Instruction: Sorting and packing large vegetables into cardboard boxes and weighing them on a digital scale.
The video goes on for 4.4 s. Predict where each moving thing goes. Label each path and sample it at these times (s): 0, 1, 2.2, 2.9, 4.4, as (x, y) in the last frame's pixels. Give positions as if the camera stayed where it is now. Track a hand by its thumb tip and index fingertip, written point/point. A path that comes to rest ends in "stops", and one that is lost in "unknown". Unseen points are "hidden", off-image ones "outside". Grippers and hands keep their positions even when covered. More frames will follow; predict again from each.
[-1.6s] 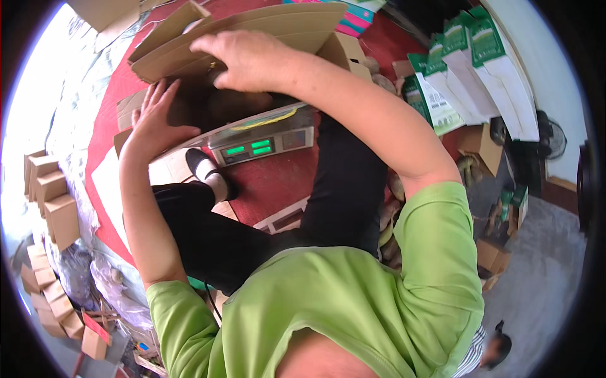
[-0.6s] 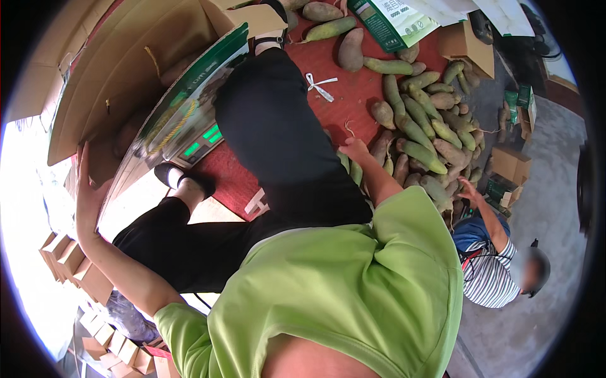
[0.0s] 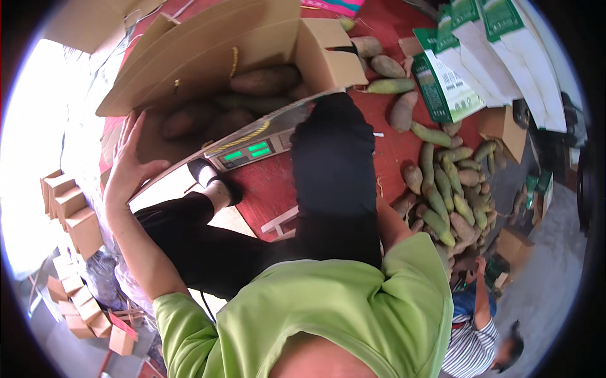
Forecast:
cardboard box with yellow handles: (227, 90) hidden (218, 90) (212, 89) (204, 102)
green radish: hidden (436, 85) hidden hidden (262, 104)
stubby brownish radish: (412, 178) (412, 178) (412, 178) (384, 192) (427, 38)
right hand: (349, 177)/(353, 176) (442, 97)/(470, 80) (365, 163)/(366, 161) (361, 181)/(369, 169) (424, 50)/(441, 23)

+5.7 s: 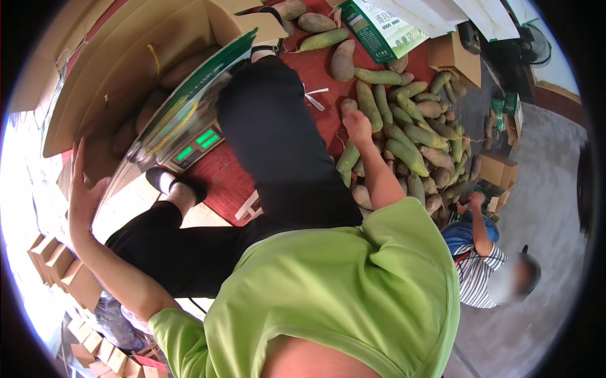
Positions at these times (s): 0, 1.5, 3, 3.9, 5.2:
cardboard box with yellow handles: (151, 94) (133, 102) (143, 91) (130, 101) (126, 111)
thick green radish: (368, 105) outside (177, 75) stops
long green radish: (383, 105) (383, 105) (363, 103) (343, 55) outside
left hand: (106, 180)/(83, 138) (125, 182)/(84, 136) (104, 188)/(78, 143) (126, 179)/(86, 135) (89, 156)/(72, 137)
right hand: (344, 119)/(349, 114) outside (362, 121)/(380, 111) (369, 81)/(359, 77) outside

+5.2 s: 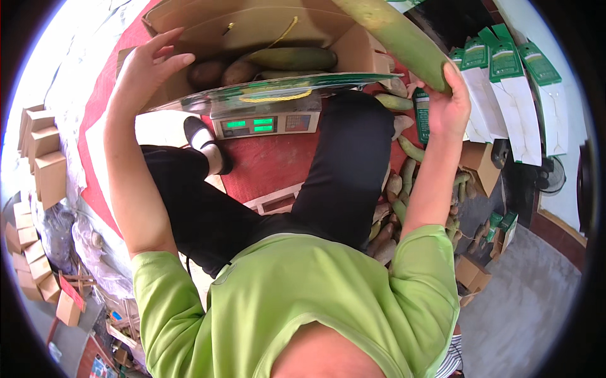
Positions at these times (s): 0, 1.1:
left hand: (190, 57)/(181, 29) (156, 50)/(153, 36)
right hand: (446, 68)/(432, 53) (412, 137)/(410, 137)

